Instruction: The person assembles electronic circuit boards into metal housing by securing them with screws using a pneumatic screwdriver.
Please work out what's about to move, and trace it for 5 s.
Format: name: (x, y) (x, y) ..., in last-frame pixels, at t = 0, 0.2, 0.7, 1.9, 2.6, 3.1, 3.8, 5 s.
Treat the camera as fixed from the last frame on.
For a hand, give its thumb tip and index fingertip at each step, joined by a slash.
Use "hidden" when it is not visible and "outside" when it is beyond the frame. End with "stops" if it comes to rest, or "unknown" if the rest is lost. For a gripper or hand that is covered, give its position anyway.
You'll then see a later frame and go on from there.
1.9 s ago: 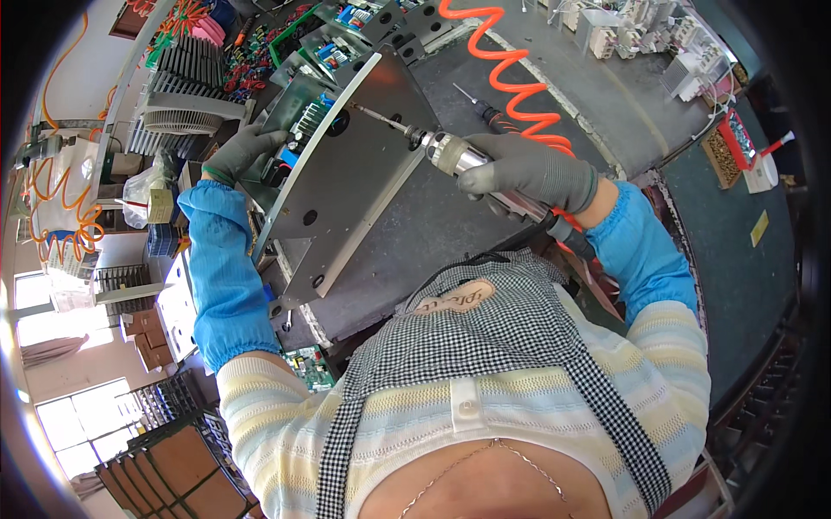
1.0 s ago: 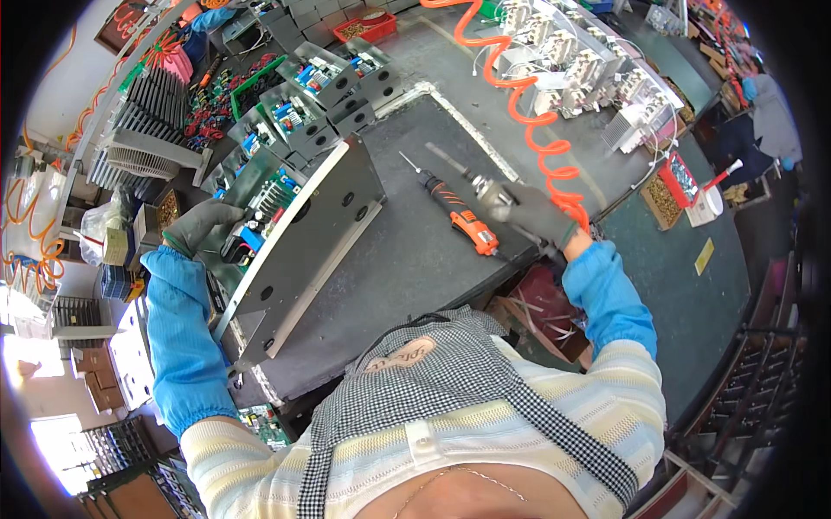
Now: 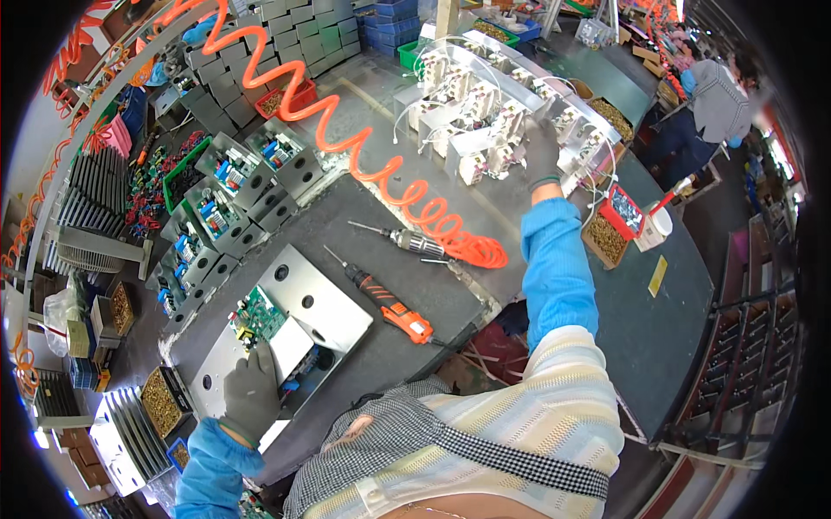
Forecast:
metal housing plate with green circuit board: (275, 344) (270, 350) (291, 337) (240, 397) (251, 381) (209, 350) (216, 381) (209, 385)
heatsink with white power modules and wire: (578, 158) (578, 158) (571, 148) (348, 277) (235, 480) (240, 429) (244, 410) (244, 410)
left hand: (281, 400)/(256, 348) (284, 405)/(277, 371) (314, 389)/(318, 362) (226, 373)/(244, 304) (263, 486)/(242, 479) (234, 441)/(244, 423) (265, 440)/(262, 440) (247, 374)/(244, 372)
right hand: (525, 123)/(536, 116) (517, 111)/(547, 107) (509, 105)/(537, 100) (406, 259)/(378, 239) (313, 388)/(285, 383) (296, 354)/(258, 343) (292, 375)/(256, 372) (267, 390)/(241, 388)

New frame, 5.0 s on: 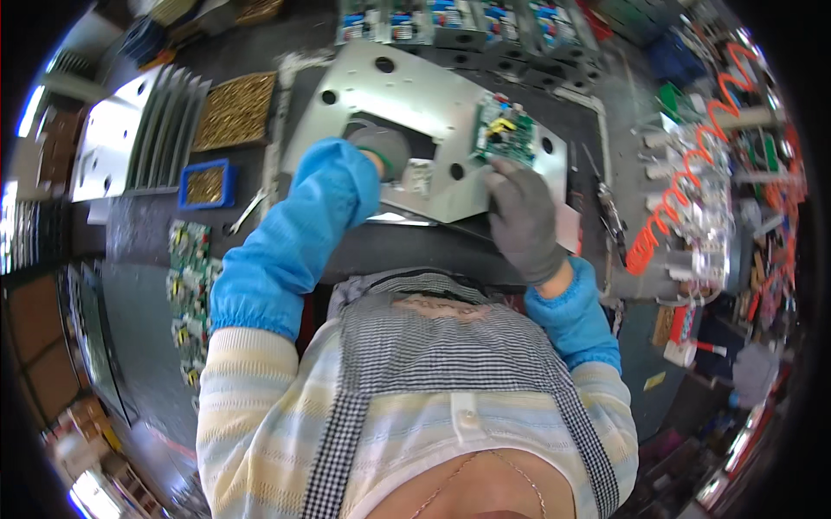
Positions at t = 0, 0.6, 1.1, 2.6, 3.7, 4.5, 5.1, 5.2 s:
metal housing plate with green circuit board: (441, 136) (451, 156) (458, 163) (444, 165) stops
orange and black electric screwdriver: (573, 237) (573, 237) (573, 237) (594, 212) (595, 219) stops
left hand: (402, 158)/(391, 153) (313, 93)/(313, 78) (314, 169)/(307, 173) (317, 169)/(316, 172) (327, 179)/(328, 172) stops
right hand: (495, 199)/(485, 174) (492, 201)/(484, 183) (468, 237)/(463, 203) (588, 236)/(609, 224) (556, 209)/(548, 198) (567, 206)/(558, 200) (563, 205)/(555, 195) (562, 206)/(554, 195)

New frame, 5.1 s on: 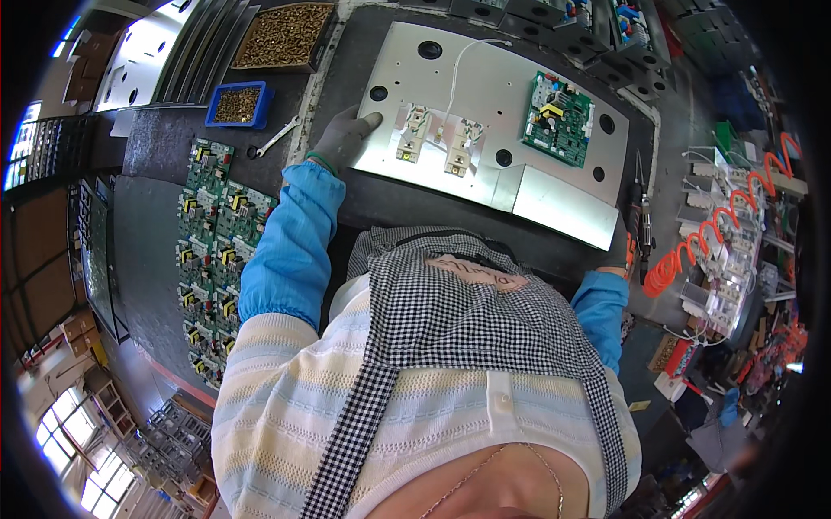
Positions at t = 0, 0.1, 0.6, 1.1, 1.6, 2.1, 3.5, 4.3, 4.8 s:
silver pneumatic screwdriver: (645, 227) (645, 227) (645, 227) (645, 227) (645, 227) (645, 227) (645, 227) (645, 227) (644, 210)
left hand: (381, 116)/(381, 110) (380, 117)/(380, 110) (379, 114)/(378, 109) (378, 117)/(378, 111) (388, 114)/(381, 105) (384, 125)/(389, 116) (341, 57)/(355, 59) (368, 102)/(375, 94) (361, 100)/(373, 96)
right hand: (605, 207)/(599, 195) (604, 207)/(598, 195) (605, 207)/(601, 192) (602, 208)/(598, 193) (584, 186)/(588, 164) (360, 203)/(365, 189) (348, 196)/(356, 180) (663, 232)/(657, 226) (628, 185)/(636, 191)

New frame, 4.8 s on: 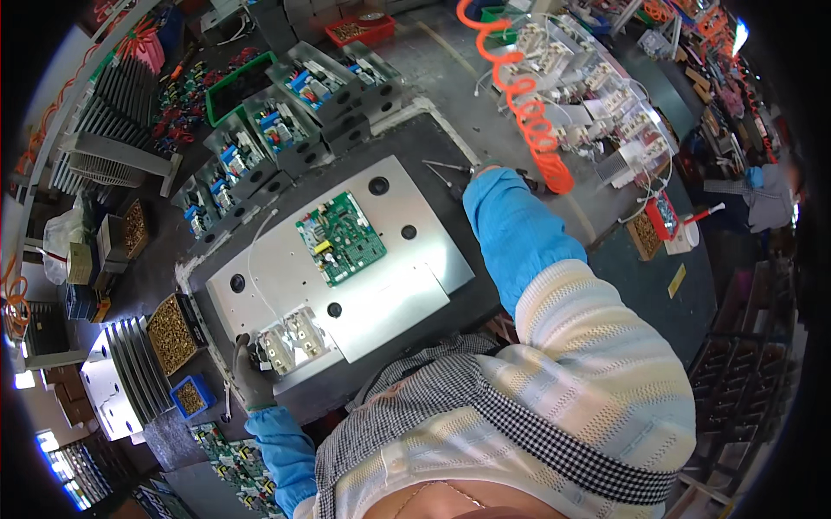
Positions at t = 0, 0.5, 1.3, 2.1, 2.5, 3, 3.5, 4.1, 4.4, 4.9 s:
silver pneumatic screwdriver: (500, 174) (536, 167) (173, 367) (179, 346) (180, 367) (196, 344) (184, 341) (171, 364) (185, 349) (206, 331)
left hand: (241, 347)/(247, 334) (253, 346)/(252, 336) (268, 337)/(267, 332) (273, 334)/(267, 334) (273, 332)/(264, 326) (269, 333)/(254, 326) (260, 339)/(258, 329) (244, 346)/(246, 329) (248, 345)/(248, 329) (252, 346)/(246, 327)
right hand: (467, 176)/(480, 169) (519, 158)/(516, 159) (189, 350)/(161, 323) (188, 339)/(174, 317) (195, 365)/(173, 339) (205, 348)/(188, 322) (197, 351)/(183, 336) (174, 349)/(159, 326) (186, 335)/(175, 314) (200, 304)/(195, 284)

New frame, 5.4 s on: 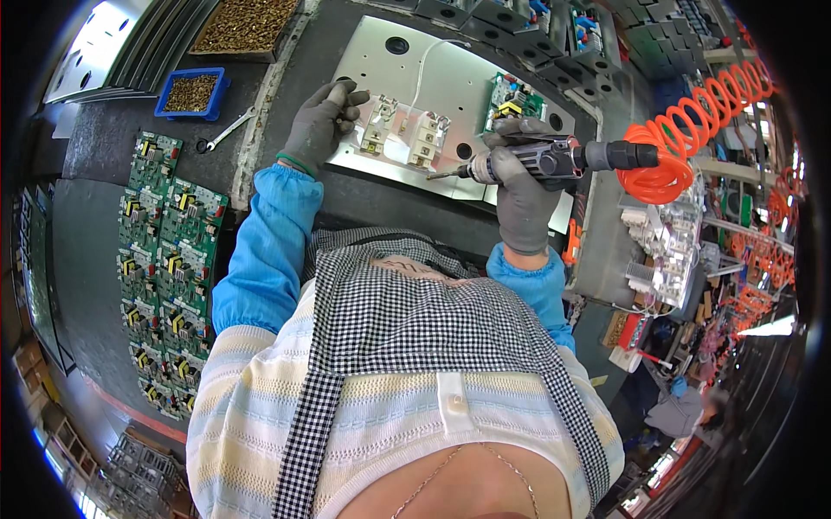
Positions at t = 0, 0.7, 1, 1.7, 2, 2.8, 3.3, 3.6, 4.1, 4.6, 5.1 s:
silver pneumatic screwdriver: (530, 162) (521, 164) (527, 165) (580, 191) (584, 175) (551, 93) (547, 87) (582, 117) (564, 150) (514, 123) (434, 113)
left hand: (341, 87)/(353, 85) (336, 86)/(353, 80) (331, 105)/(344, 94) (420, 169)/(431, 181) (432, 167)/(443, 174) (433, 174)/(446, 180) (426, 168)/(437, 167) (416, 162)/(431, 164) (406, 164)/(420, 172) (365, 166)/(383, 179) (352, 169)/(359, 169)
right hand: (500, 154)/(522, 121) (470, 164)/(494, 132) (479, 166)/(500, 131) (575, 178)/(592, 151) (581, 158)/(591, 140) (515, 87)/(539, 68) (513, 82)/(529, 63) (563, 101)/(580, 83) (553, 138)/(568, 110) (489, 106)/(505, 82) (374, 120)/(396, 79)

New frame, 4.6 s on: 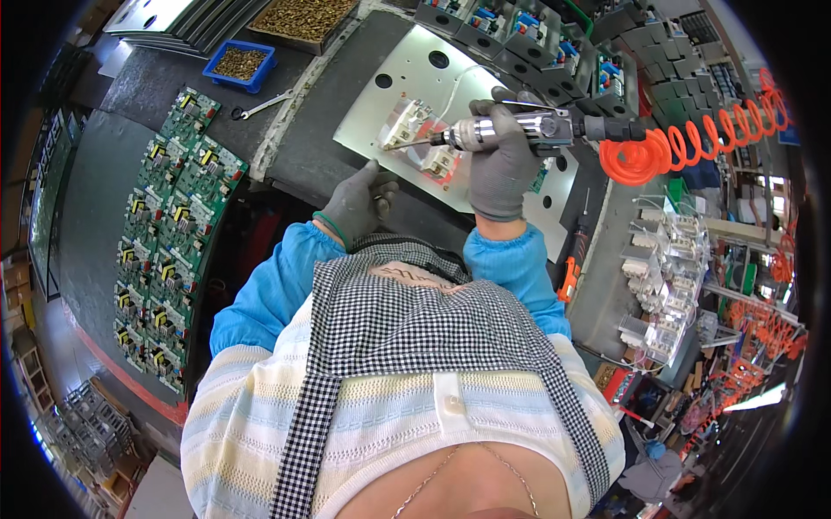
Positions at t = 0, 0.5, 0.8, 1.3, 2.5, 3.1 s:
silver pneumatic screwdriver: (519, 131) (447, 105) (425, 87) (458, 125) (570, 231) (633, 306)
left hand: (380, 162)/(395, 178) (368, 164)/(375, 166) (367, 164)/(374, 166) (319, 153)/(325, 137) (245, 55)/(238, 58) (370, 82)/(390, 77)
right hand: (498, 111)/(517, 95) (394, 103)/(420, 72) (375, 98)/(396, 66) (398, 137)/(424, 90) (518, 219)/(556, 189) (646, 318)/(666, 298)

